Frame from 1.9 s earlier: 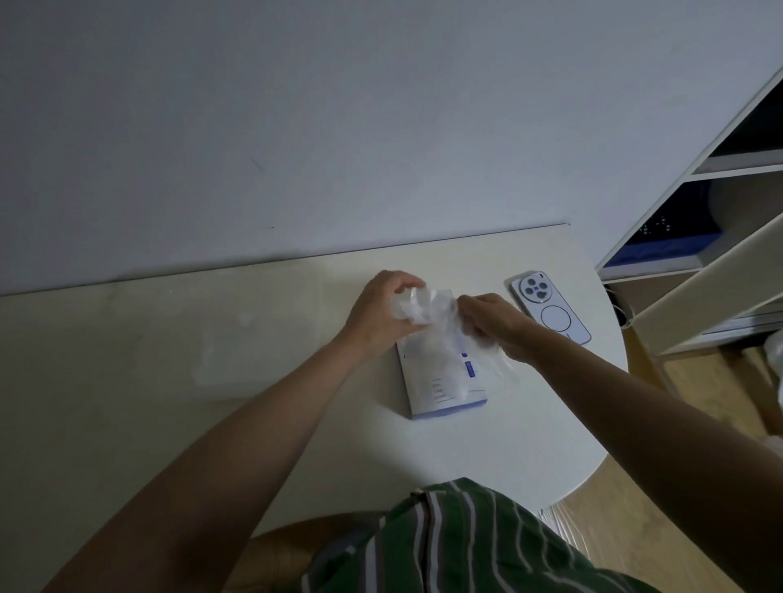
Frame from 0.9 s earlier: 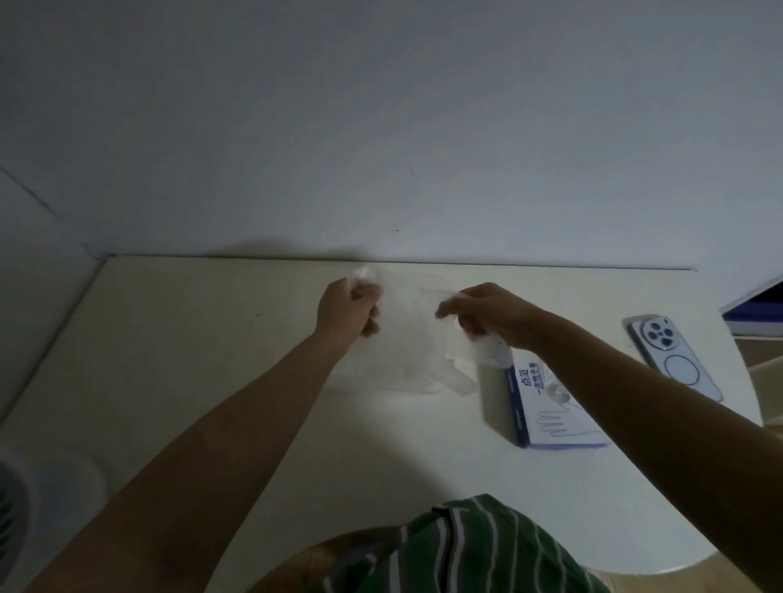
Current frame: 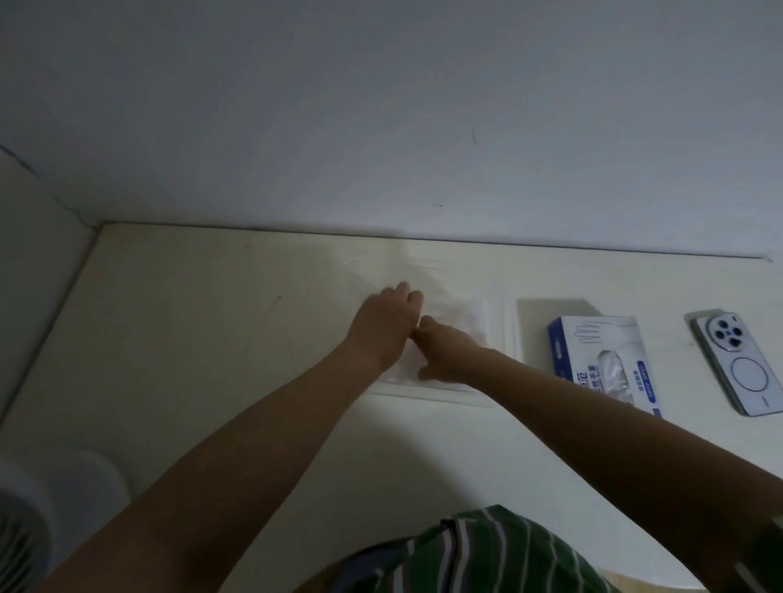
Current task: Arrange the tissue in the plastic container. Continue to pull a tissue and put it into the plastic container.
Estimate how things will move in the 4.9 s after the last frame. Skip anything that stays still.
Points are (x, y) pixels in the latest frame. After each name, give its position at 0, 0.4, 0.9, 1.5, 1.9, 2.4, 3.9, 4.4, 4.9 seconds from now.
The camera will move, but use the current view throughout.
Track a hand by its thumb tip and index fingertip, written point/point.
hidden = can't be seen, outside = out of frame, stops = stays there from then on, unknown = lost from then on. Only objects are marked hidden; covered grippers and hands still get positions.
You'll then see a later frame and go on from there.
white and blue cardboard box: (604, 367) (604, 367) (604, 367) (604, 367) (596, 390) stops
thin clear plastic glove: hidden hidden hidden hidden (612, 379) (622, 384) (646, 351) (532, 337) (430, 335)
left hand: (390, 320)/(405, 301) (385, 367)/(378, 298) (377, 361)/(367, 295) (591, 339)/(589, 334) (615, 404)/(590, 368) (610, 407)/(586, 366) (606, 317)/(613, 325) (477, 271)/(492, 291) (371, 282)/(386, 279)
right hand: (420, 372)/(398, 321) (446, 364)/(445, 306) (438, 367)/(431, 313) (620, 372)/(607, 361) (614, 384)/(614, 381) (615, 376)/(610, 358) (633, 349)/(622, 329) (583, 313)/(571, 301) (475, 306)/(474, 278)

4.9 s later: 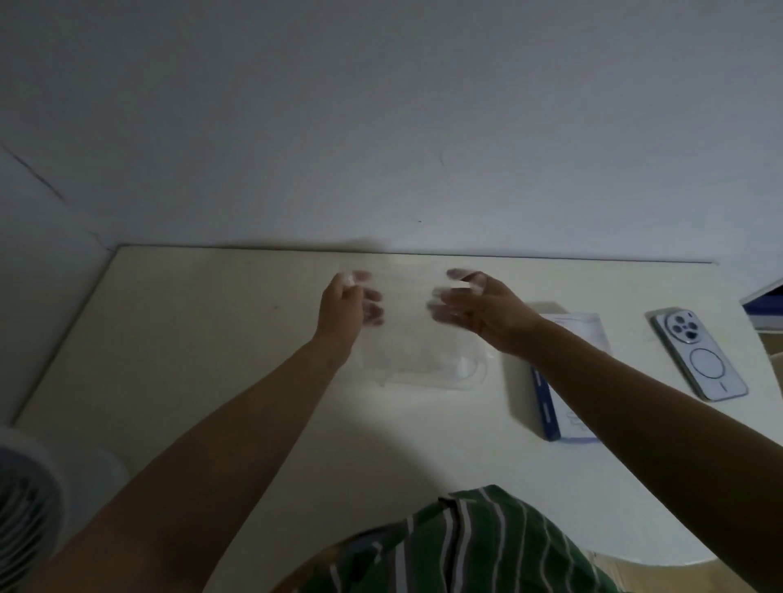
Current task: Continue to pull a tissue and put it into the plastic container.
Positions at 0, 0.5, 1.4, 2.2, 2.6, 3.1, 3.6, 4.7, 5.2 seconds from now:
thin clear plastic glove: (406, 320) (404, 322) (396, 344) (426, 345) (426, 345) (426, 345) (426, 345) (426, 345) hidden
thin clear plastic glove: hidden hidden hidden hidden (594, 372) (622, 368) (642, 340) (548, 319) (433, 323)
left hand: (356, 281)/(369, 280) (356, 291)/(363, 293) (368, 369)/(367, 306) (453, 276)/(449, 277) (577, 376)/(561, 358) (577, 399)/(549, 363) (580, 398)/(547, 349) (507, 292)/(525, 291) (393, 290)/(396, 301)
right hand: (444, 295)/(446, 275) (449, 257)/(458, 225) (426, 365)/(415, 312) (483, 293)/(470, 292) (584, 367)/(597, 357) (628, 339)/(614, 344) (645, 317)/(631, 313) (573, 298)/(592, 282) (503, 287)/(500, 259)

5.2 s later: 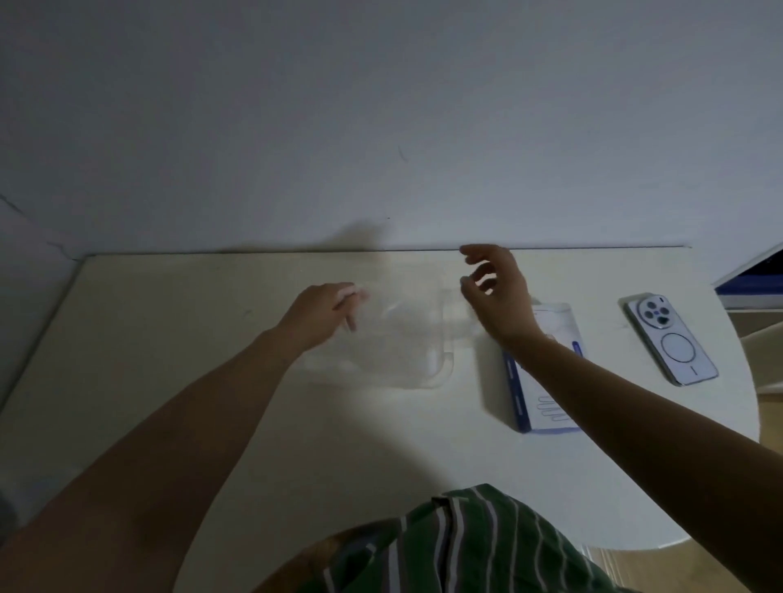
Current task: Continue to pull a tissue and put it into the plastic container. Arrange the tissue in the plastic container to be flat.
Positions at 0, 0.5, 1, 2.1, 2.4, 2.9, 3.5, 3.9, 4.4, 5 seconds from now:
white and blue cardboard box: (546, 373) (546, 373) (546, 373) (546, 373) (546, 373) (548, 371) (549, 371) (561, 375) (566, 382) (566, 382)
thin clear plastic glove: (398, 323) (370, 336) (364, 342) (376, 342) stops
thin clear plastic glove: hidden hidden hidden hidden hidden (547, 362) (568, 351) (580, 342) (568, 328) (560, 329)
left hand: (359, 290)/(364, 300) (338, 301)/(354, 293) (341, 368)/(346, 314) (364, 305)/(352, 286) (497, 291)/(495, 288) (538, 380)/(524, 353) (537, 380)/(521, 349) (558, 361)/(537, 344) (538, 308)/(535, 331) (525, 314)/(532, 338)
right hand: (468, 283)/(463, 255) (377, 351)/(365, 317) (367, 353)/(379, 323) (389, 307)/(388, 294) (520, 313)/(513, 314) (549, 362)/(545, 361) (572, 326)/(578, 337) (589, 324)/(605, 336) (597, 324)/(604, 327) (563, 329)/(581, 349)

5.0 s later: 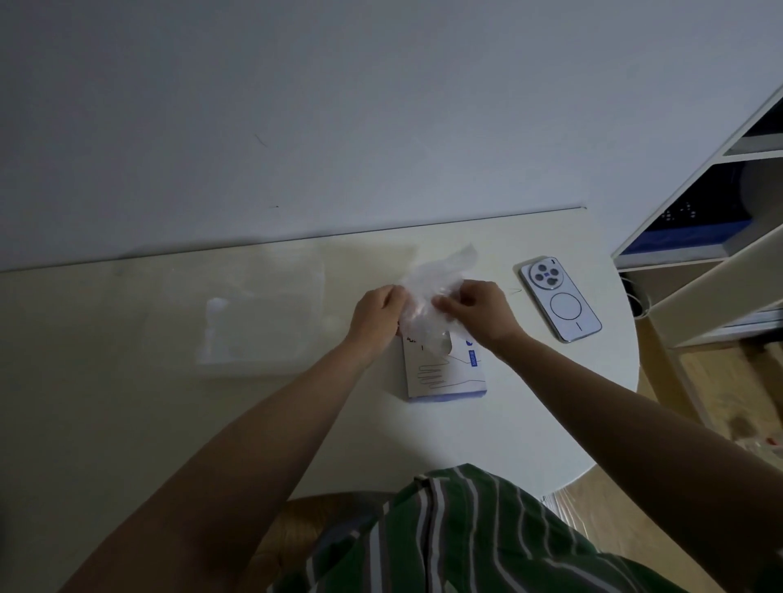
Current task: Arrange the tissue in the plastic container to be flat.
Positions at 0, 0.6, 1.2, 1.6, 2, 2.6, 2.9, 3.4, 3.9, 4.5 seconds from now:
white and blue cardboard box: (442, 352) (424, 348) (440, 314) stops
thin clear plastic glove: (431, 298) (405, 294) (378, 288) (287, 306) (251, 306) (251, 327) (257, 329) (265, 333) (255, 330) (247, 333)
left hand: (397, 288)/(406, 311) (373, 262)/(378, 274) (340, 267)/(327, 277) (256, 263)/(267, 296) (211, 287)/(217, 297) (214, 298)/(230, 291) (251, 357)/(251, 307) (256, 368)/(253, 300) (248, 332)/(240, 305) (415, 325)/(417, 303)
right hand: (434, 299)/(451, 316) (442, 326)/(432, 317) (426, 319)/(451, 306) (320, 248)/(335, 221) (278, 282)/(273, 258) (268, 348)/(260, 312) (265, 340)/(255, 310) (294, 361)/(287, 303) (268, 340)/(261, 311) (447, 296)/(491, 268)

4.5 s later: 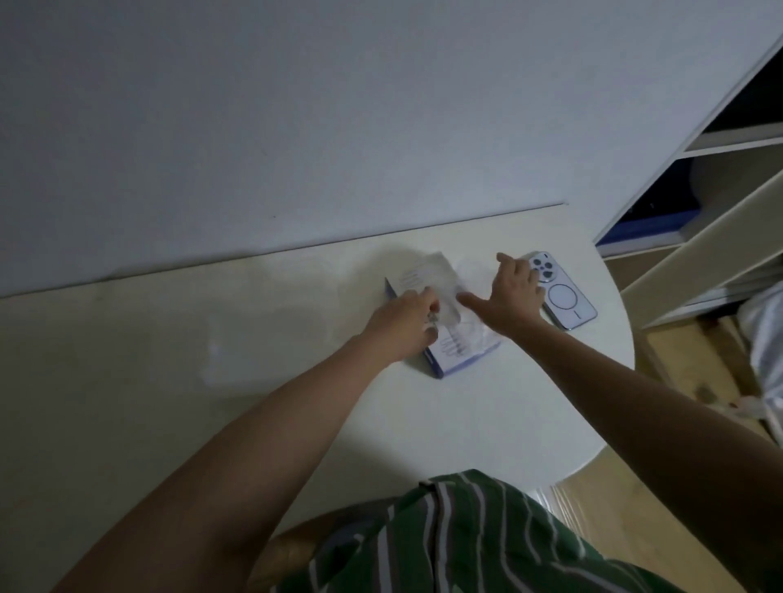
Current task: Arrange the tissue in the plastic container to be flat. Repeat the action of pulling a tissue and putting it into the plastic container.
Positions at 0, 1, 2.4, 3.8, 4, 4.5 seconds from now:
thin clear plastic glove: (471, 301) (414, 277) (257, 346) (274, 344) stops
left hand: (434, 326)/(433, 304) (421, 292)/(399, 267) (262, 359)/(255, 330) (314, 272)/(315, 273) (404, 300)/(405, 299) (438, 340)/(411, 310)
right hand: (462, 295)/(499, 265) (408, 237)/(399, 262) (280, 347)/(279, 331) (348, 268)/(339, 263) (433, 309)/(433, 287) (431, 318)/(432, 303)

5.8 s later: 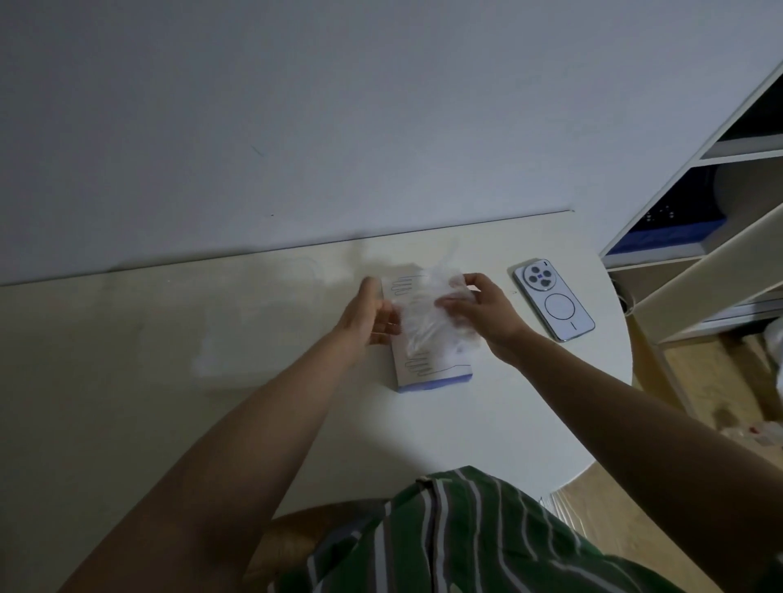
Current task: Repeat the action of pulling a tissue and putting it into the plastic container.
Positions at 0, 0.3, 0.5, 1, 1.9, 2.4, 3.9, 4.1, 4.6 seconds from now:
thin clear plastic glove: (428, 306) (411, 307) (379, 300) (260, 321) (266, 341) (261, 337) stops
left hand: (384, 282)/(407, 312) (385, 289)/(390, 299) (340, 263)/(345, 272) (213, 281)/(223, 289) (245, 378)/(241, 318) (244, 370)/(237, 316) (416, 345)/(399, 323) stops
right hand: (439, 305)/(450, 288) (419, 308)/(428, 285) (410, 303)/(417, 285) (286, 294)/(270, 285) (291, 359)/(290, 313) (277, 362)/(288, 305) (425, 315)/(426, 307) (423, 313)/(423, 308) (428, 323)/(435, 328)

